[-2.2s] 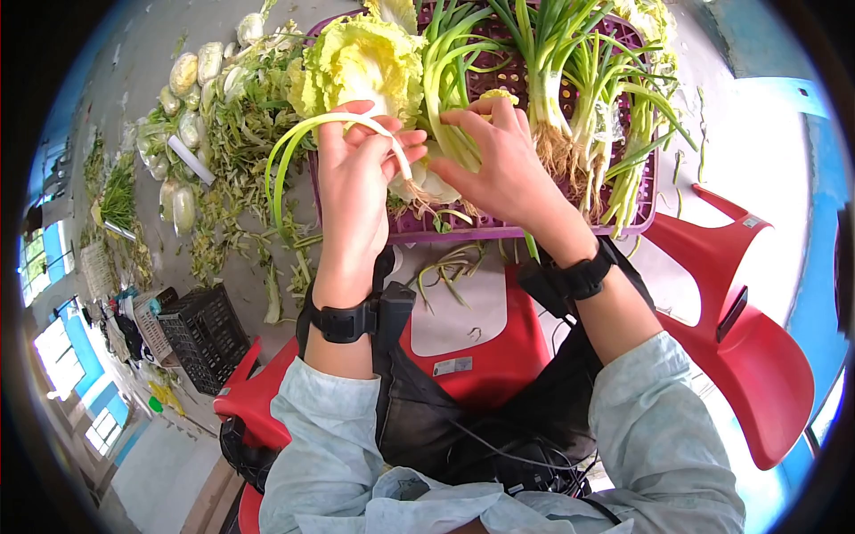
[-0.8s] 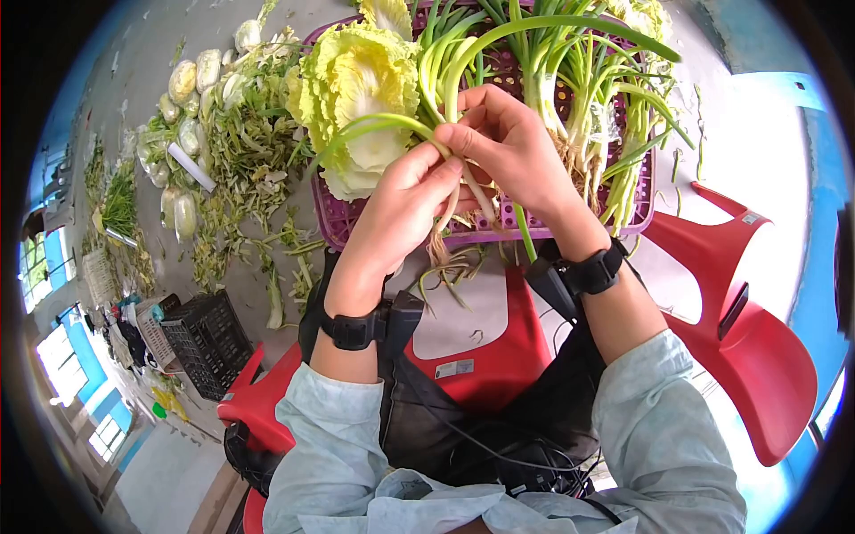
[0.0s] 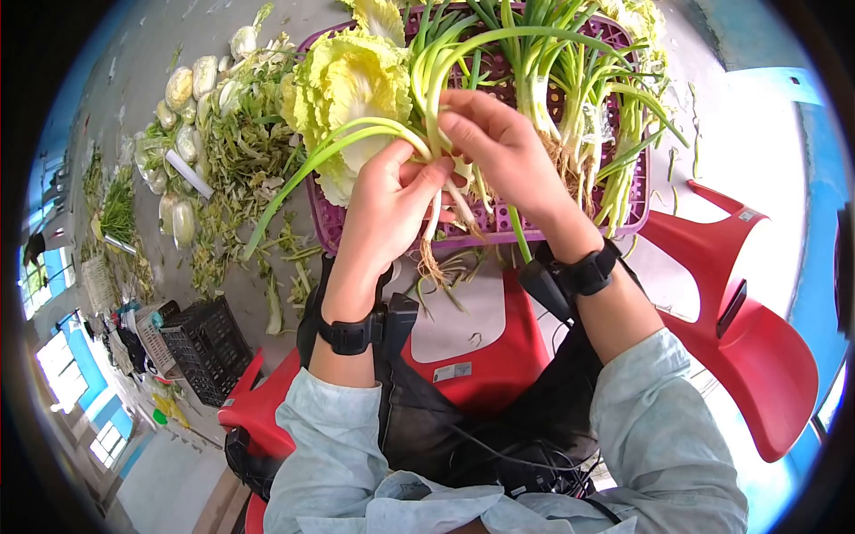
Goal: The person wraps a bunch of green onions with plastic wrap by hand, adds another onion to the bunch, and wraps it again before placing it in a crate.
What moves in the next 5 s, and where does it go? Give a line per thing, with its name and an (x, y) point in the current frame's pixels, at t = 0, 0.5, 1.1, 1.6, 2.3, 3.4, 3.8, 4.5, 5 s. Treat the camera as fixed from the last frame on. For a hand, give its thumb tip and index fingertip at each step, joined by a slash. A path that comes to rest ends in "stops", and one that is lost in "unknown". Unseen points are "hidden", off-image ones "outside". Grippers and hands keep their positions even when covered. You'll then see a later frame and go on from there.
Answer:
bunch of green onions: (417, 142) (425, 152) (428, 134) (417, 134) (402, 128) (376, 112) (410, 127) (438, 136) (429, 132)
green onion with long curved leaf: (433, 107) (453, 114) (457, 128) hidden hidden hidden hidden hidden hidden
single green onion: hidden hidden hidden hidden (438, 128) (441, 126) (456, 136) (474, 132) hidden
left hand: (448, 162)/(453, 153) (453, 168)/(461, 160) (439, 154)/(453, 146) (443, 147)/(451, 157) (419, 139)/(434, 130) (375, 120)/(411, 125) (419, 127)/(442, 138) (464, 160)/(473, 167) (451, 152)/(465, 151)
right hand: (444, 119)/(437, 108) (461, 111)/(428, 95) (478, 100)/(471, 84) (458, 118)/(450, 109) (452, 157)/(464, 118) (436, 137)/(450, 103) (448, 119)/(443, 110) (450, 114)/(478, 89) (449, 118)/(466, 80)

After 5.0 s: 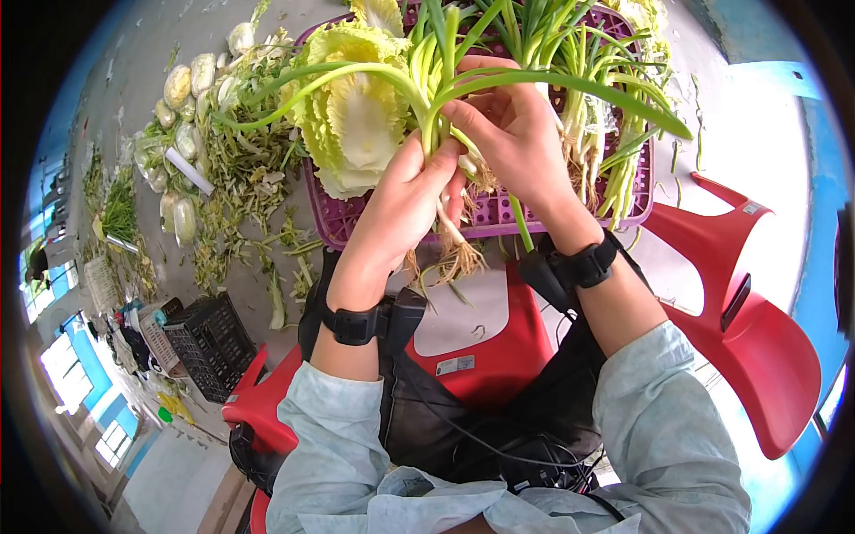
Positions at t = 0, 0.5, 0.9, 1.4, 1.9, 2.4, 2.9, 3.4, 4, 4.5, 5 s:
bunch of green onions: (429, 123) (438, 128) (443, 126) (447, 123) (422, 116) (431, 120) (445, 124) (447, 126) (442, 132) (446, 133) (455, 134)
left hand: (451, 143)/(466, 142) (461, 152)/(468, 146) (465, 165)/(472, 165) (454, 139)/(470, 142) (426, 124)/(441, 126) (434, 131)/(450, 137) (460, 146)/(469, 151) (452, 151)/(465, 155) (413, 114)/(448, 122) (440, 139)/(463, 146) (460, 165)/(473, 163)
right hand: (448, 108)/(465, 70) (435, 121)/(437, 96) (437, 113)/(447, 92) (445, 120)/(446, 97) (447, 109)/(457, 99) (455, 104)/(453, 93) (459, 118)/(461, 99) (437, 134)/(436, 112) (457, 99)/(451, 99) (438, 133)/(433, 117) (443, 151)/(442, 142)

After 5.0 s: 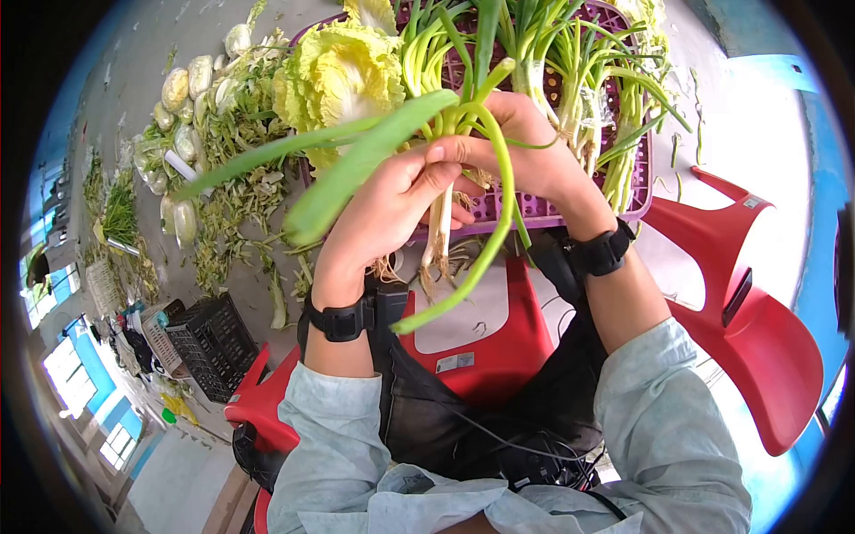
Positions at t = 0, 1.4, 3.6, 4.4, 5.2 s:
bunch of green onions: (448, 131) (350, 118) hidden (360, 114) (375, 121)
single green onion: hidden (430, 111) (472, 85) (451, 73) (406, 109)
left hand: (454, 161)/(468, 159) (366, 106)/(387, 132) unknown
right hand: (435, 148)/(434, 138) (455, 144)/(460, 122) (485, 102)/(493, 88) (466, 79)/(451, 88) (428, 153)/(433, 147)

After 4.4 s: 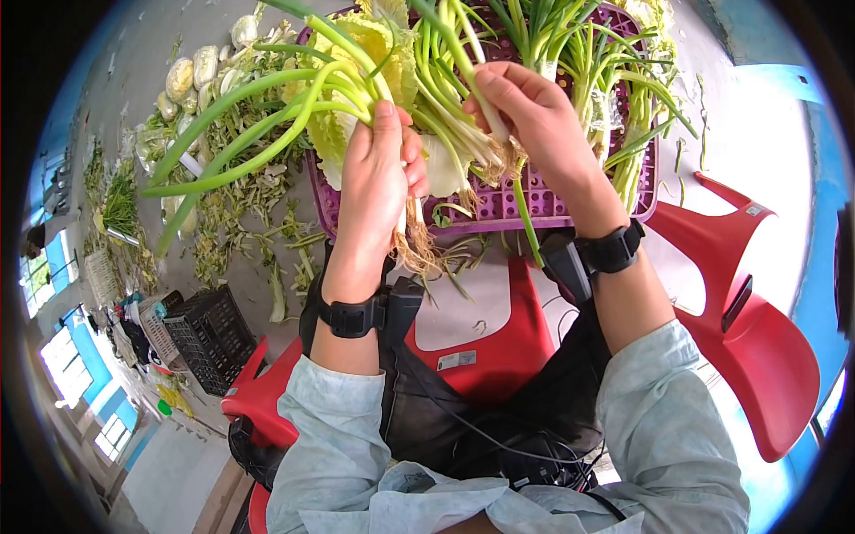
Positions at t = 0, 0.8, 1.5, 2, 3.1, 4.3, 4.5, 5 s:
bunch of green onions: (374, 107) (389, 114) (388, 115) (412, 119) (433, 125) (317, 123) (371, 113) (431, 122)
single green onion: (468, 69) (420, 104) hidden hidden hidden hidden hidden hidden
left hand: (383, 103)/(411, 122) (402, 103)/(427, 104) (403, 112)/(424, 113) (417, 112)/(439, 115) (452, 139)/(464, 121) (327, 116)/(331, 100) (395, 115)/(405, 98) (453, 136)/(464, 121)
right hand: (483, 76)/(467, 85) (441, 149)/(445, 143) (440, 142)/(459, 131) (450, 117)/(453, 112) (447, 127)/(460, 131) (451, 142)/(458, 130) (447, 133)/(457, 125) (451, 123)/(461, 115)

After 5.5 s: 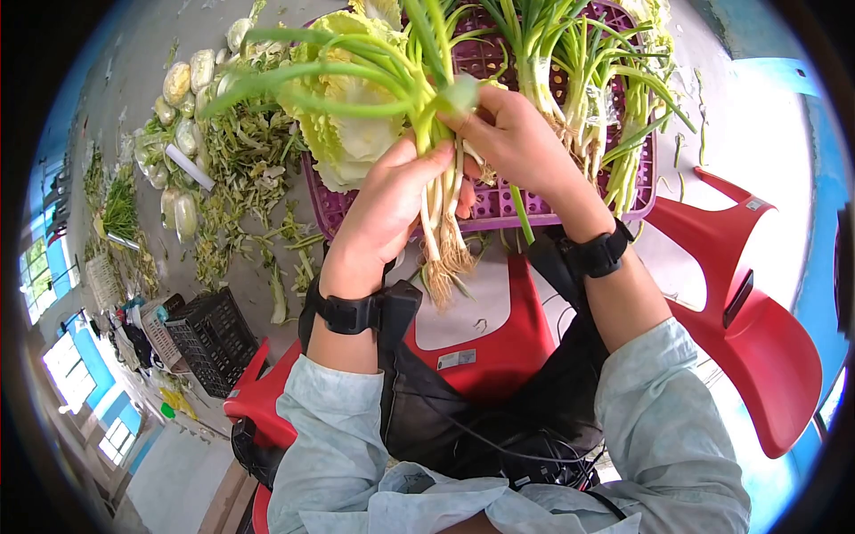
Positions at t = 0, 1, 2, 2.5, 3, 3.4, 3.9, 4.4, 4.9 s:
bunch of green onions: (427, 123) (436, 130) (437, 133) (434, 131) (438, 129) (434, 124) (374, 128) (353, 128) (333, 129)
left hand: (446, 141)/(463, 141) (452, 150)/(464, 136) (449, 162)/(462, 141) (454, 164)/(468, 152) (461, 167)/(474, 156) (461, 142)/(462, 157) (407, 103)/(413, 145) (370, 97)/(394, 110) (343, 100)/(361, 115)
right hand: (447, 113)/(444, 115) (451, 108)/(450, 112) (451, 150)/(450, 132) (433, 154)/(433, 127) (437, 143)/(444, 117) (433, 140)/(437, 114) (439, 156)/(449, 128) (449, 152)/(449, 135) (478, 114)/(481, 139)

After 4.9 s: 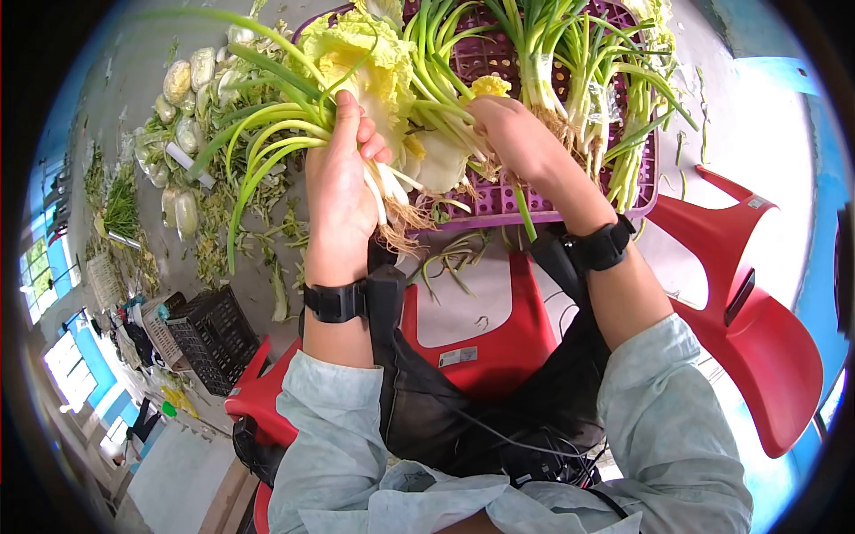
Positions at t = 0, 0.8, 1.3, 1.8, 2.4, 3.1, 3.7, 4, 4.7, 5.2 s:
bunch of green onions: (334, 125) (345, 123) (357, 118) (352, 122) (370, 123) (361, 122) (364, 119) (379, 122) (385, 120) (370, 120)
single green onion: (448, 100) (559, 44) (525, 47) (387, 101) (399, 118) hidden hidden hidden hidden hidden
single green onion: hidden hidden hidden hidden hidden (441, 96) (436, 90) (427, 90) (408, 90) hidden
left hand: (344, 96)/(363, 111) (357, 91)/(373, 100) (378, 91)/(395, 99) (368, 98)/(388, 92) (398, 102)/(400, 89) (388, 99)/(394, 90) (389, 101)/(395, 92) (410, 105)/(415, 94) (423, 114)/(418, 95) (411, 108)/(414, 100)
right hand: (480, 110)/(483, 136) (597, 75)/(575, 63) (530, 94)/(518, 66) (435, 166)/(438, 141) (435, 185)/(443, 159) (487, 112)/(486, 89) (463, 133)/(463, 108) (441, 138)/(449, 122) (462, 111)/(472, 110) (481, 140)/(481, 117)

